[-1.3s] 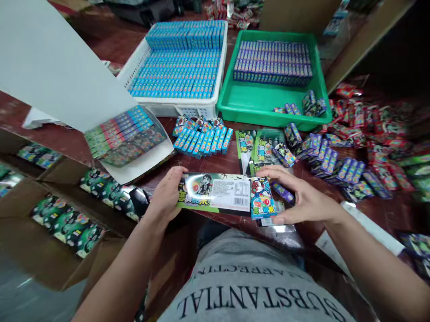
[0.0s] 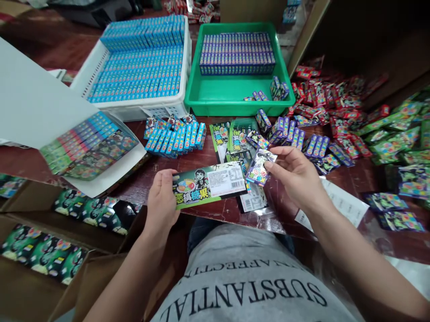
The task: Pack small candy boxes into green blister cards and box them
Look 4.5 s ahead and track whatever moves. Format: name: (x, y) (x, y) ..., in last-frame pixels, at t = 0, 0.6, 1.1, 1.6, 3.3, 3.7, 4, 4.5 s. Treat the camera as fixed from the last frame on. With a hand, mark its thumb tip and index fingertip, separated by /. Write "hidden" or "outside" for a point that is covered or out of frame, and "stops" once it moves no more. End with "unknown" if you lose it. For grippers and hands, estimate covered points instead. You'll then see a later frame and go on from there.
green printed blister card: (209, 185) (222, 175) (231, 166) (245, 164) (268, 145) (248, 152) (247, 152) (230, 153)
small purple candy box: (261, 167) (276, 168) (281, 155) (289, 170) hidden hidden hidden hidden
small red candy box: hidden hidden hidden hidden hidden hidden (341, 120) (320, 114)
left hand: (168, 171)/(175, 173) (180, 157)/(186, 163) (192, 147)/(196, 154) (213, 139)/(215, 146) (253, 112)/(244, 121) (226, 121)/(224, 129) (223, 122)/(224, 129) (202, 132)/(203, 139)
right hand: (268, 163)/(273, 152) (275, 162)/(276, 150) (288, 160)/(289, 148) (293, 167)/(293, 150) (351, 138)/(347, 129) (373, 135)/(379, 111) (338, 132)/(336, 113) (315, 138)/(317, 100)

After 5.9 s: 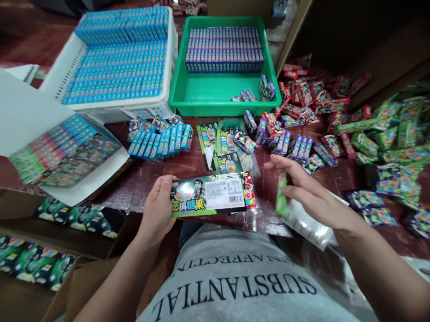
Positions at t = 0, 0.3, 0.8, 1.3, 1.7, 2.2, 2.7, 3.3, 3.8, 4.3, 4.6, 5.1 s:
green printed blister card: (208, 195) (216, 200) (221, 196) (216, 186) (228, 192) (226, 181) (232, 180) (247, 189) (258, 208) (258, 203) (264, 206) (272, 210)
small red candy box: (249, 191) (259, 201) hidden hidden hidden hidden hidden hidden hidden hidden hidden hidden
small green candy box: (282, 193) (278, 203) (270, 198) (264, 191) hidden hidden hidden hidden hidden hidden hidden hidden
left hand: (171, 176)/(174, 180) (179, 177)/(182, 182) (188, 174)/(189, 179) (177, 167)/(181, 171) (184, 167)/(190, 173) (186, 174)/(186, 178) (166, 184)/(195, 171) (231, 197)/(229, 184) (250, 209)/(252, 178) (244, 173)/(247, 173) (261, 176)/(258, 178) (275, 186)/(269, 183)
right hand: (282, 186)/(272, 159) (267, 176)/(272, 163) (262, 174)/(262, 169) (267, 172)/(269, 165) (272, 180)/(276, 149) (261, 182)/(266, 163) (260, 177)/(266, 156) (265, 167)/(269, 147) (273, 182)/(269, 177) (271, 186)/(272, 160) (274, 181)/(268, 176) (294, 190)/(284, 181)

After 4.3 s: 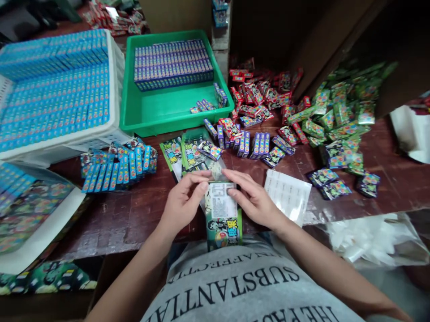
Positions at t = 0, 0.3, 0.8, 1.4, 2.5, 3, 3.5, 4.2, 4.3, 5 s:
green printed blister card: (223, 215) (228, 216) (235, 218) (258, 219) (246, 212) (249, 216) (238, 220) (212, 211) (213, 222) (203, 245)
left hand: (207, 187)/(210, 186) (221, 187)/(220, 189) (235, 194)/(231, 192) (282, 190)/(278, 189) (253, 178)/(257, 176) (254, 191)/(252, 182) (247, 194)/(235, 188) (191, 227)/(180, 224) (204, 224)/(192, 222) (207, 221)/(206, 201)
right hand: (233, 194)/(226, 170) (233, 189)/(228, 185) (253, 193)/(243, 186) (275, 172)/(274, 171) (287, 174)/(275, 156) (258, 188)/(245, 146) (249, 192)/(254, 155) (232, 190)/(240, 161) (227, 196)/(235, 157) (213, 205)/(208, 188)

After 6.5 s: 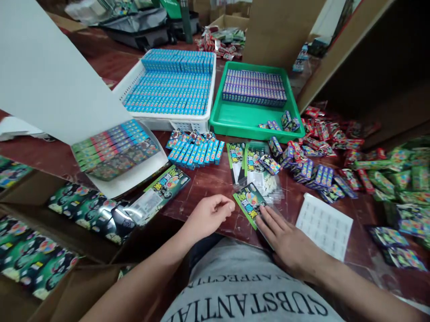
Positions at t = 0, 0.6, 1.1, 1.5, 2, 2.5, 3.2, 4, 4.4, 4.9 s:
green printed blister card: (255, 210) (238, 219) (230, 236) (238, 225) (241, 207) (224, 199) (234, 217) (218, 190) (217, 207) (217, 207)
green printed blister card: (259, 168) (259, 168) (259, 168) (259, 168) (259, 168) (259, 168) (259, 168) (259, 168) (261, 166) (268, 219)
left hand: (231, 206)/(232, 210) (250, 215)/(252, 211) (247, 237)/(250, 235) (242, 217)/(243, 204) (239, 190)/(239, 182) (231, 179)/(233, 176) (250, 213)/(248, 204) (206, 169)/(208, 172) (204, 203)/(194, 214) (218, 158)/(230, 138)
right hand: (275, 246)/(256, 220) (256, 206)/(248, 189) (254, 234)/(259, 233) (259, 209)/(256, 189) (250, 190)/(255, 181) (239, 192)/(237, 175) (247, 197)/(256, 198) (232, 201)/(231, 207) (267, 174)/(259, 155) (268, 169)/(257, 154)

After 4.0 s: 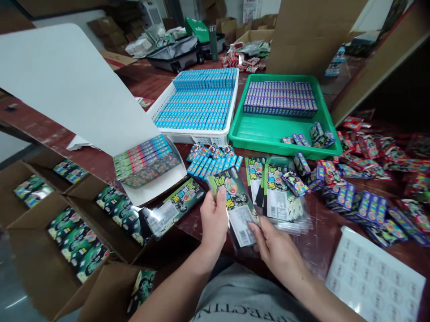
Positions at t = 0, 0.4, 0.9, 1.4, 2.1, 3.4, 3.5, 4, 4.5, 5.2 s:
green printed blister card: (236, 207) (235, 225) (235, 225) (235, 225) (235, 225) (235, 225) (235, 225) (238, 228) (232, 234) (227, 238)
green printed blister card: (281, 190) (288, 184) (293, 252) stops
small blue candy box: hidden hidden hidden (311, 238) (304, 231) stops
small purple candy box: hidden hidden hidden (325, 246) (313, 239) stops
small green candy box: hidden hidden hidden hidden hidden outside outside outside (376, 268) (380, 268)
left hand: (225, 188)/(227, 189) (221, 222)/(210, 231) (238, 173)/(252, 152) (303, 262)/(319, 210) (329, 228)/(342, 189) (343, 236)/(349, 220) (308, 244)/(329, 222) (228, 227)/(261, 228) (232, 251)/(256, 230) (232, 259)/(247, 229)
right hand: (250, 226)/(249, 230) (295, 198)/(284, 175) (296, 189)/(283, 171) (310, 261)/(316, 219) (349, 222)/(366, 183) outside outside (419, 260)/outside (354, 283)/(345, 233) (361, 287)/(365, 256)

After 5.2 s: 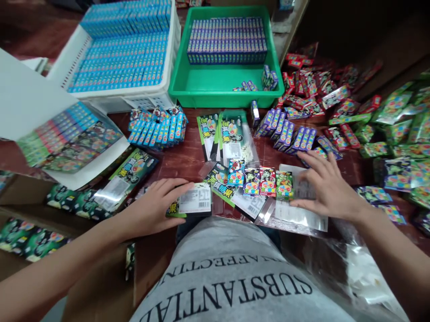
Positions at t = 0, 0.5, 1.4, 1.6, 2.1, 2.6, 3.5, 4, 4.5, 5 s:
green printed blister card: (181, 199) (185, 199) (200, 192) (207, 195) (210, 191) (209, 190) (222, 189) (229, 192) (247, 169) (256, 198)
small blue candy box: (236, 172) (234, 200) (227, 190) hidden hidden hidden hidden hidden hidden hidden
small purple candy box: (252, 181) (255, 198) (245, 190) (239, 192) hidden hidden hidden hidden hidden hidden
small red candy box: (267, 182) (267, 182) hidden hidden hidden (265, 181) (251, 188) hidden hidden hidden
small green candy box: (284, 184) (284, 184) (284, 184) (284, 184) (284, 184) (284, 184) (282, 182) (271, 183) (280, 153) hidden
left hand: (184, 214)/(195, 185) (184, 218)/(192, 182) (203, 211)/(209, 181) (207, 213)/(213, 182) (208, 205)/(219, 174) (210, 205)/(221, 176) (221, 205)/(232, 173) (228, 207)/(240, 173) (248, 192)/(248, 148) (264, 176)/(260, 157)
right hand: (286, 202)/(289, 180) (247, 212)/(233, 190) (248, 210)/(238, 174) (244, 206)/(233, 183) (241, 213)/(236, 183) (268, 196)/(261, 170) (287, 202)/(277, 175) (278, 202)/(260, 177) (285, 184)/(283, 143) (286, 177)/(275, 166)

